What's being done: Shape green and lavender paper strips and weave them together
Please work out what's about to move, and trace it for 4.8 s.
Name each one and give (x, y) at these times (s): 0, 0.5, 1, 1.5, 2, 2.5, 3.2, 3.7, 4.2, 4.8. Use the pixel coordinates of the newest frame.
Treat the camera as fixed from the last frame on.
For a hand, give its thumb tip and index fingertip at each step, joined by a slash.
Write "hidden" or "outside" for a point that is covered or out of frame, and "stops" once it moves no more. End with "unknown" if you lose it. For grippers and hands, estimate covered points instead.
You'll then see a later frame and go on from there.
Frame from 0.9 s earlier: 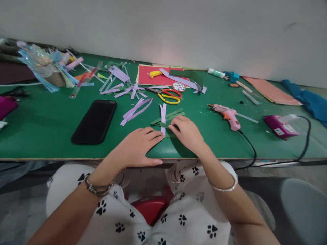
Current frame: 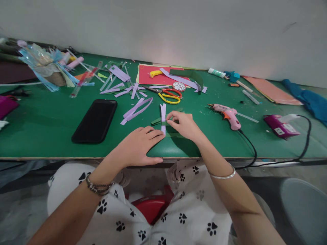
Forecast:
green paper strip: (171, 122) (171, 127) (171, 129) (171, 130) (172, 131) (172, 131) (172, 132) (175, 131) stops
right hand: (168, 122)/(167, 123) (168, 127)/(166, 124) (168, 127)/(166, 129) (168, 128)/(168, 130) (171, 128)/(175, 135) (171, 129)/(175, 134) (172, 129)/(177, 133) (186, 128)/(191, 133) (170, 120)/(166, 118) (168, 118)/(165, 116)

